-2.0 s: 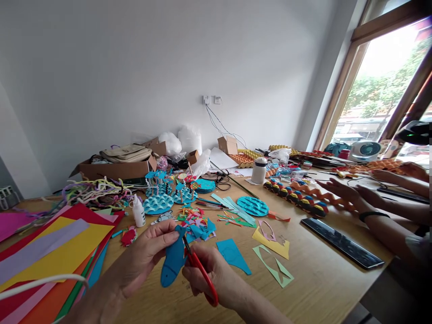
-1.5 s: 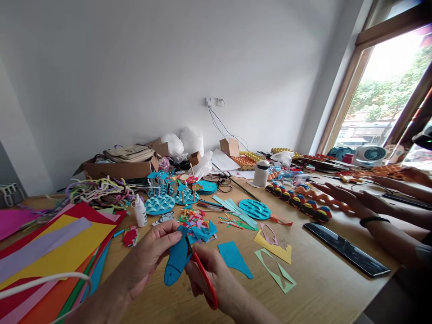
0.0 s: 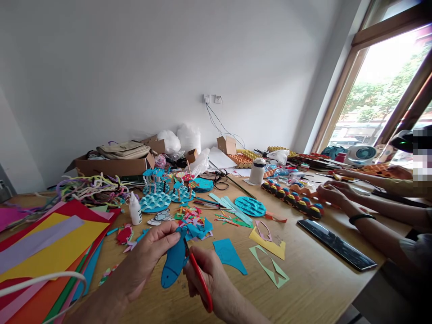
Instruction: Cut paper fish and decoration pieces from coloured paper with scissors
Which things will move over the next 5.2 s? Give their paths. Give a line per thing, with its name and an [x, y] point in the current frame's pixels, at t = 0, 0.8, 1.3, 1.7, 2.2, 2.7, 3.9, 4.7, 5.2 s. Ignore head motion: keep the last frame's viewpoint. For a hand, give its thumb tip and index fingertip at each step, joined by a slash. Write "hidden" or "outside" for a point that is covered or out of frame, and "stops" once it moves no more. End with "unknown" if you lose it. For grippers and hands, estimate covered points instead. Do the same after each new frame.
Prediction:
red-handled scissors: [197, 273] [198, 274] [197, 276] [200, 277] [204, 279] [208, 280] [216, 236] [206, 217] [202, 219]
blue paper fish: [175, 259] [174, 260] [171, 263] [170, 265] [165, 272] [162, 275] [190, 229] [187, 233] [178, 236]
left hand: [184, 231]/[184, 239] [186, 232]/[184, 242] [185, 233]/[183, 242] [182, 236]/[182, 239] [181, 243]/[182, 249] [182, 249]/[180, 253] [201, 220]/[198, 224] [202, 217]/[195, 221] [181, 209]/[183, 222]
right hand: [178, 255]/[184, 274] [182, 260]/[187, 276] [179, 259]/[189, 275] [182, 261]/[190, 280] [187, 269]/[196, 288] [193, 277]/[205, 291] [206, 236]/[218, 245] [198, 227]/[200, 219] [191, 229]/[196, 222]

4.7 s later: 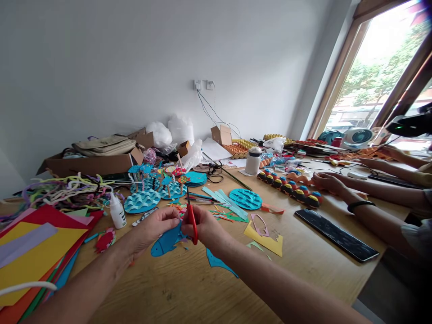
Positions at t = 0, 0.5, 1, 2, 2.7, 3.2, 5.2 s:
red-handled scissors: [192, 218] [185, 222] [181, 222] [178, 228] [170, 238] [182, 255] [178, 218]
blue paper fish: [168, 239] [156, 246] [152, 233] [139, 221] [120, 209] [125, 238] [123, 248]
blue paper piece with drawn outline: [217, 262] [217, 262] [217, 262] [217, 262] [217, 262] [217, 262] [162, 261]
left hand: [185, 220]/[179, 225] [160, 212]/[163, 227] [161, 238]/[162, 237] [155, 229]/[154, 235] [128, 223]/[129, 218] [122, 249]/[127, 238] unknown
right hand: [183, 231]/[185, 221] [171, 236]/[178, 226] [166, 234]/[174, 224] [157, 233]/[169, 228] [151, 250]/[161, 241] [175, 266]/[177, 264] [171, 250]/[171, 234]

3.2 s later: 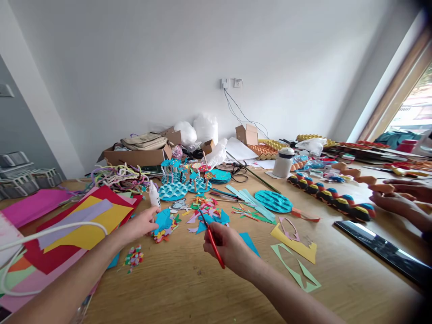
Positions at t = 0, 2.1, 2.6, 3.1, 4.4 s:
red-handled scissors: [212, 239] [213, 205] [227, 191] [221, 203] [220, 211]
blue paper piece with drawn outline: [248, 242] [205, 233] [208, 200] [197, 206] [196, 208]
right hand: [206, 247]/[208, 245] [209, 229]/[207, 218] [213, 201]/[213, 190] [207, 206]/[214, 201] [207, 213]/[214, 210]

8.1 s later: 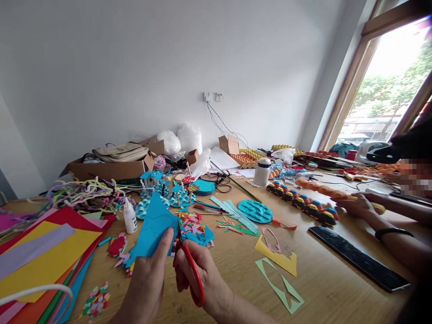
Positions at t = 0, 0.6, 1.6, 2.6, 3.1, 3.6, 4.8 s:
left hand: [170, 234]/[167, 227] [170, 230]/[164, 218] [171, 226]/[170, 223] [173, 226]/[173, 223] [170, 227]/[170, 227] [173, 227]/[173, 226] [169, 229]/[171, 233]

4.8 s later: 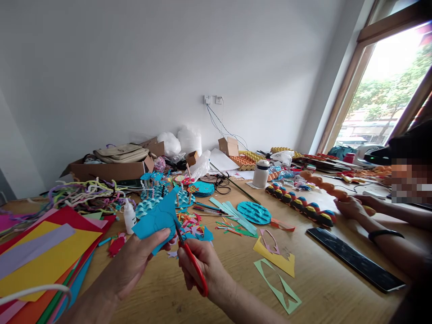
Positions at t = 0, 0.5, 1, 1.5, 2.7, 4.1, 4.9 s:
red-handled scissors: [190, 257] [189, 258] [189, 259] [188, 258] [191, 267] stops
blue paper piece with drawn outline: [158, 221] [157, 222] [157, 222] [156, 229] [163, 241] [164, 242] [160, 243]
left hand: [170, 228]/[171, 233] [169, 229]/[173, 231] [169, 230]/[171, 230] [151, 215]/[156, 212] [169, 228]/[175, 225] [174, 226]/[172, 232] [166, 228]/[167, 234]
right hand: [173, 249]/[182, 266] [172, 251]/[182, 268] [172, 250]/[182, 267] [173, 254]/[185, 267] [182, 250]/[180, 277] [181, 248]/[182, 276] [177, 251]/[185, 275]

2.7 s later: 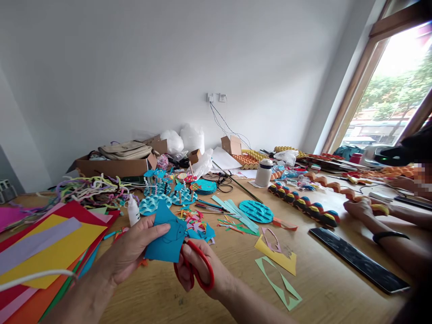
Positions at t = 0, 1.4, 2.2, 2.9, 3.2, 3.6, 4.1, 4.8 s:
red-handled scissors: [194, 261] [196, 260] [195, 260] [190, 256] [188, 259] [199, 242] [194, 248] [193, 251]
blue paper piece with drawn outline: [167, 236] [168, 236] [163, 237] [155, 244] [151, 247] [175, 214] [164, 218] [161, 218]
left hand: [173, 223]/[178, 220] [178, 221]/[175, 227] [170, 223]/[171, 229] [164, 230]/[166, 234] [162, 232]/[163, 235] [169, 214]/[171, 220] [175, 218]/[170, 215] [172, 218]/[170, 214]
right hand: [185, 245]/[183, 271] [184, 242]/[185, 269] [181, 246]/[188, 269] [174, 255]/[186, 269] [175, 259]/[185, 271] [187, 231]/[189, 251] [181, 238]/[185, 260] [178, 243]/[187, 261]

